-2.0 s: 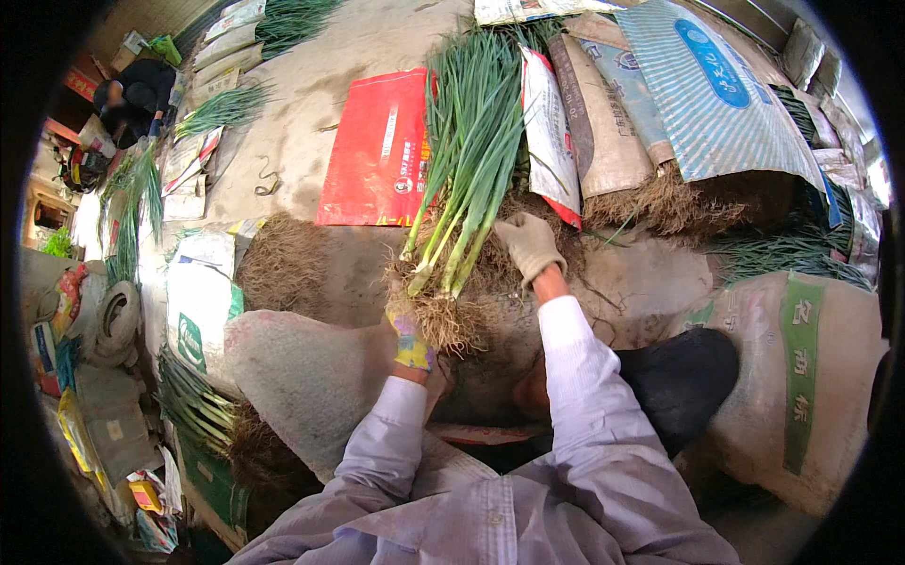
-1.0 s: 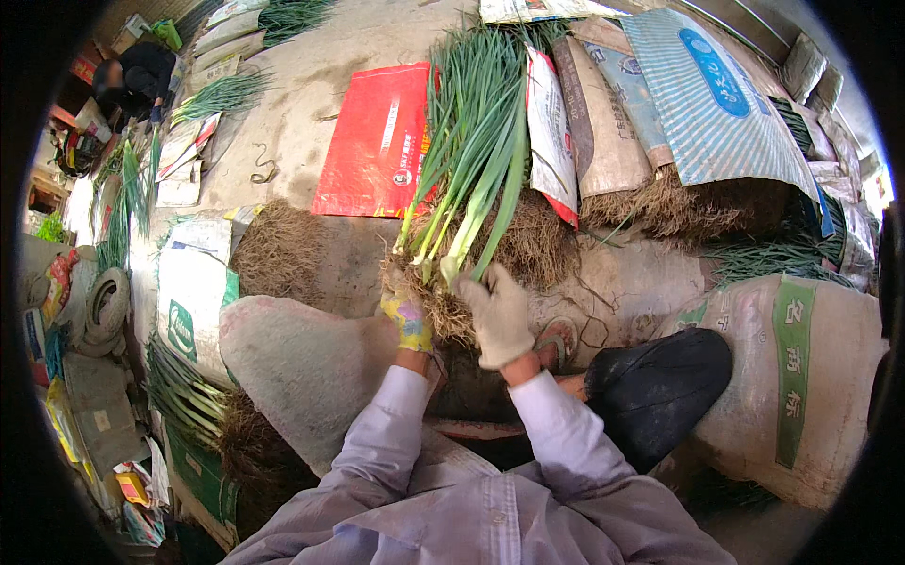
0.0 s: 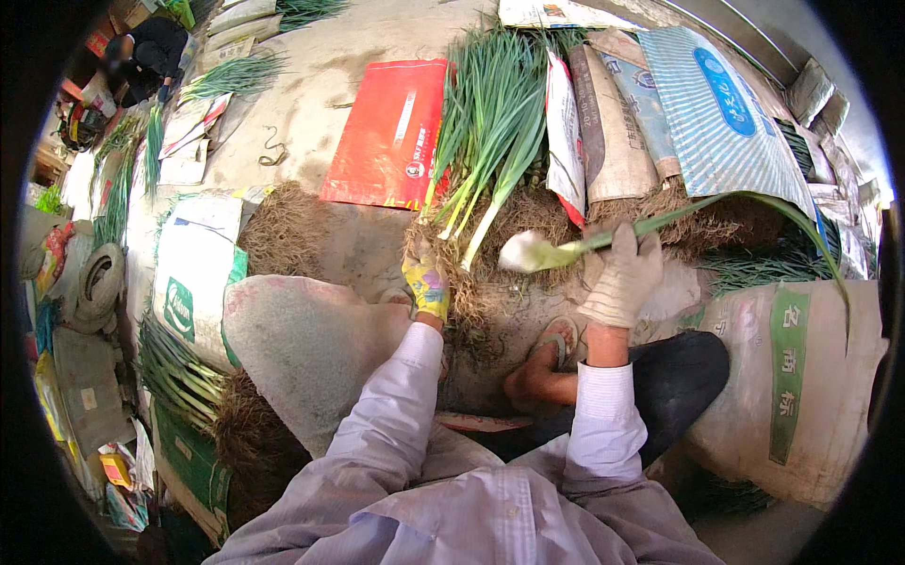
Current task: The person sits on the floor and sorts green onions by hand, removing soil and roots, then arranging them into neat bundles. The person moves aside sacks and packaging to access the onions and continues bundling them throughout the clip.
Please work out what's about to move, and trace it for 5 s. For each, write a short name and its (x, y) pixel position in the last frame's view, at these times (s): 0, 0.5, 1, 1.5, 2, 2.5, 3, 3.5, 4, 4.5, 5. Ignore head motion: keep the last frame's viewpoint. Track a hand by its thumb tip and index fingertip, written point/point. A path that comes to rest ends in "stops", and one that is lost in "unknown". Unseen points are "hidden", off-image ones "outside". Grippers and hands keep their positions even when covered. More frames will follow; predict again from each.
bunch of green onions: (474, 191) (477, 186) (480, 185) (466, 206) (462, 206) (453, 188) (497, 182) (536, 203) (521, 216) (519, 220) (503, 220)
left hand: (424, 234)/(422, 228) (426, 229)/(424, 223) (455, 252)/(426, 229) (415, 246)/(408, 232) (399, 252)/(410, 245) (397, 223)/(398, 217) (455, 241)/(454, 202) (502, 350)/(541, 317) (442, 295)/(433, 272) (464, 302)/(474, 290) (445, 289)/(470, 281)
right hand: (600, 229)/(593, 237) (480, 244)/(481, 241) (459, 242)/(457, 250) (500, 279)/(507, 272) (448, 267)/(445, 266) (539, 284)/(529, 291) (526, 231)/(496, 233) (548, 253)/(507, 241) (530, 265)/(505, 260) (519, 263)/(502, 256) (505, 257)/(503, 255)

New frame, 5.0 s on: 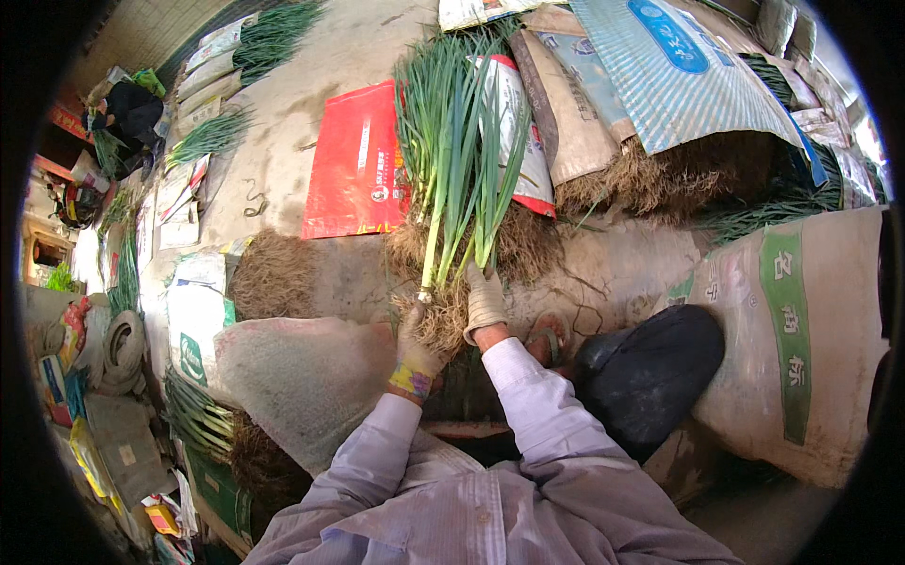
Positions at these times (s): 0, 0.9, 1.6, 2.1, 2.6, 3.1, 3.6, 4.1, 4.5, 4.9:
left hand: (414, 304)/(438, 292) (443, 315)/(438, 302) (423, 305)/(435, 295) (425, 305)/(432, 294) (426, 308)/(432, 301) (413, 304)/(426, 288) (411, 306)/(425, 292) (413, 304)/(425, 288) (422, 304)/(432, 285) (430, 309)/(441, 290)
right hand: (469, 262)/(469, 260) (482, 247)/(498, 240) (460, 295)/(465, 293) (463, 310)/(479, 295) (460, 322)/(460, 316) (527, 231)/(526, 236) (510, 214)/(507, 223) (642, 276)/(627, 286) (512, 282)/(528, 281) (440, 234)/(449, 219)

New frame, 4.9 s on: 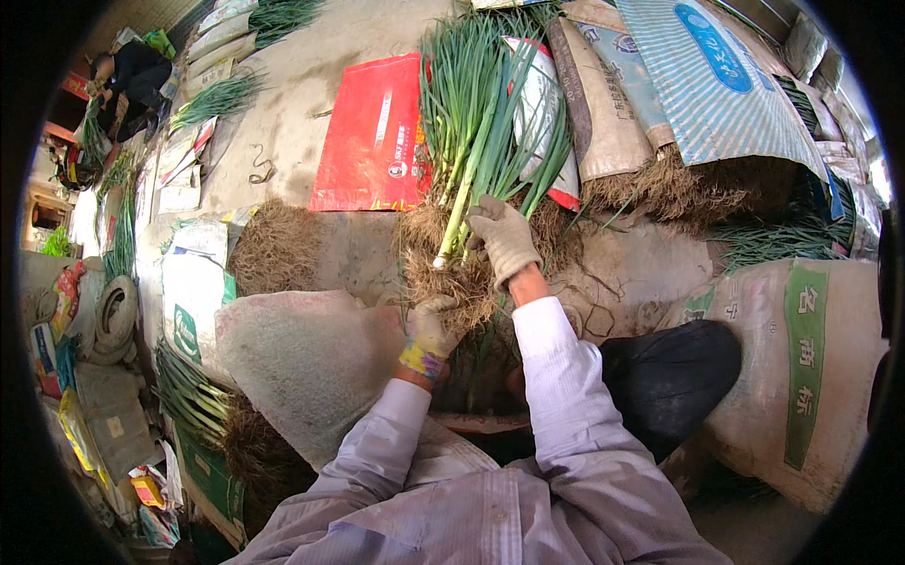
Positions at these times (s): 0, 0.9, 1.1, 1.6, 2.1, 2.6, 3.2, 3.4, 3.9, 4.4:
bunch of green onions: (484, 198) (486, 203) (479, 199) (485, 187) (487, 193) (496, 194) (490, 191) (495, 189) stops
left hand: (448, 298)/(460, 278) (425, 274)/(456, 259) (425, 268)/(457, 253) (434, 274)/(462, 259) (429, 275)/(466, 260) (444, 275)/(464, 264) (446, 273)/(457, 258) (446, 275)/(452, 262) (456, 278)/(466, 264) (447, 279)/(453, 267)
right hand: (468, 220)/(476, 205) (438, 291)/(441, 281) (504, 246)/(496, 253) (440, 216)/(453, 235) (449, 238)/(452, 246) (454, 263)/(461, 263) (484, 231)/(491, 222) (466, 257)/(475, 237) (483, 221)/(479, 224) (439, 269)/(451, 258)

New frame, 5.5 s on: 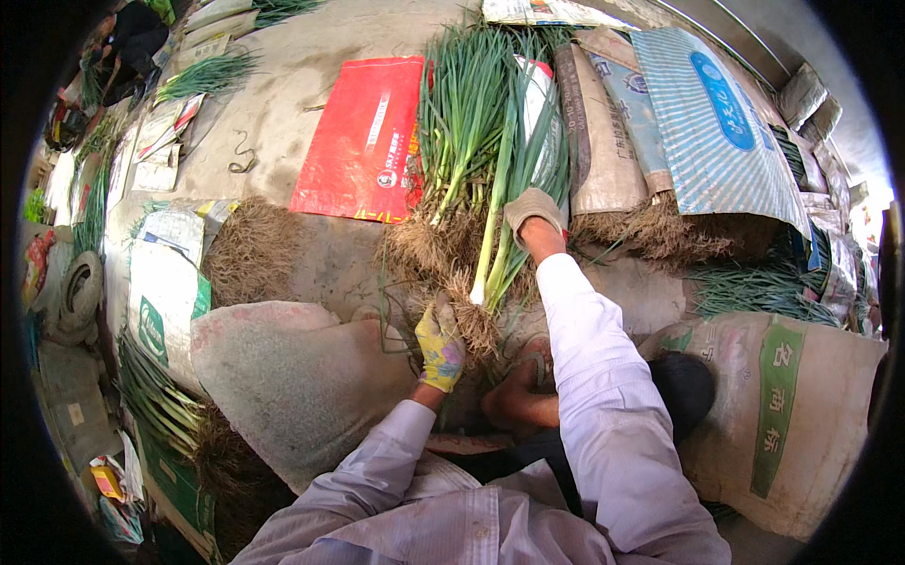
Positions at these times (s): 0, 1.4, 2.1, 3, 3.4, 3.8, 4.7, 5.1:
bunch of green onions: (505, 219) (480, 228) (480, 237) (469, 237) (476, 242) (491, 241) (489, 241) (490, 228)
left hand: (446, 303)/(446, 300) (409, 287)/(435, 279) (399, 295)/(420, 286) (421, 309)/(434, 295) (407, 301)/(429, 293) (417, 311)/(439, 306) (485, 233)/(494, 250) (488, 247)/(500, 251)
right hand: (508, 207)/(524, 212) (576, 287)/(566, 281) (493, 274)/(514, 276) (488, 292)/(483, 287) (497, 291)/(479, 287) (500, 302)/(474, 284) (457, 343)/(443, 330) (456, 354)/(425, 343)

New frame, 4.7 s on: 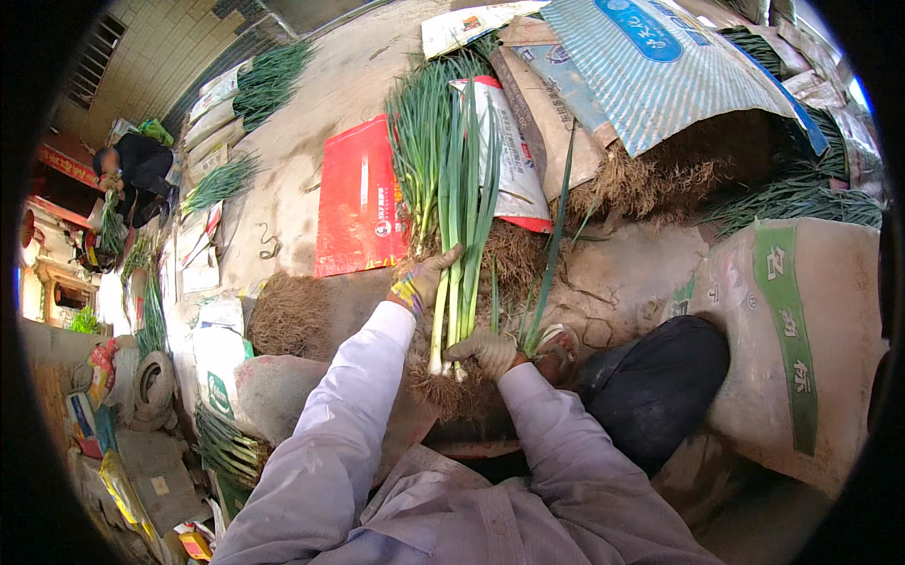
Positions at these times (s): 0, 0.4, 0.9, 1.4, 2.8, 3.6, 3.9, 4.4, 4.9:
bunch of green onions: (460, 254) (441, 243) (291, 177) (220, 194) (291, 412) stops
left hand: (457, 248)/(476, 261) (447, 259)/(466, 260) (299, 169)/(319, 158) (225, 178)/(241, 177) (267, 514)/(264, 490) stops
right hand: (450, 350)/(438, 342) (435, 356)/(415, 354) (432, 338)/(426, 345) (472, 296)/(479, 292) (439, 309)/(434, 303) (394, 345)/(403, 332) (394, 358)/(392, 339) (380, 360)/(380, 343) (374, 368)/(373, 355)

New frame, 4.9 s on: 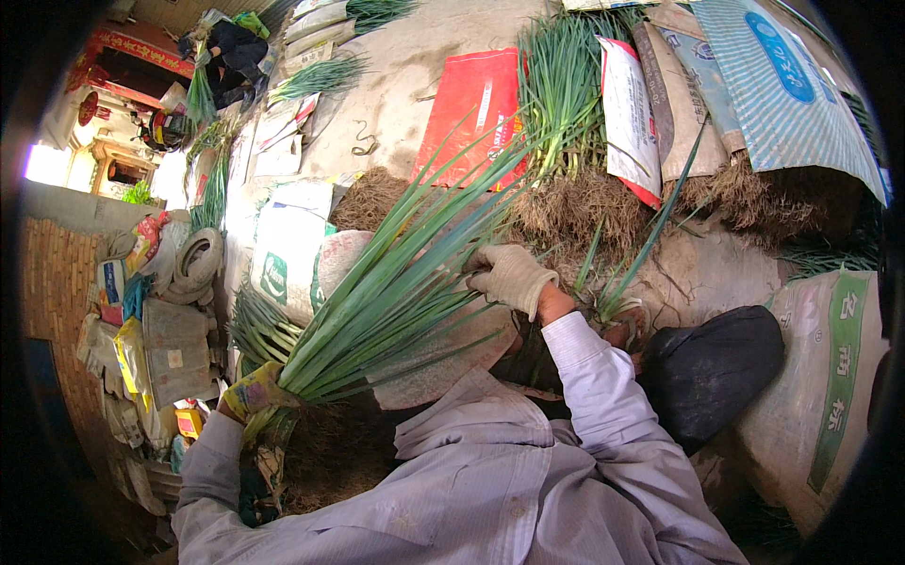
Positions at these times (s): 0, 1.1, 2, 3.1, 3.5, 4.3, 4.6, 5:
bunch of green onions: (356, 311) (363, 311) (365, 308) (366, 304) (377, 310) (379, 302) stops
white and red sack: (628, 120) (628, 120) (628, 120) (628, 120) (628, 120) (629, 104) (629, 105) (627, 90)
left hand: (301, 410)/(301, 377) (305, 408)/(307, 384) (304, 407)/(306, 385) (296, 406)/(295, 376) (287, 404)/(286, 370) (285, 398)/(280, 370) (289, 398)/(286, 374) (288, 398)/(287, 369)
right hand: (471, 282)/(471, 270) (504, 332)/(506, 326) (510, 277)/(517, 274) (573, 236)/(578, 237) (578, 190)/(574, 174) (637, 161)/(640, 149) (628, 157)/(632, 155) (608, 133)/(605, 116)

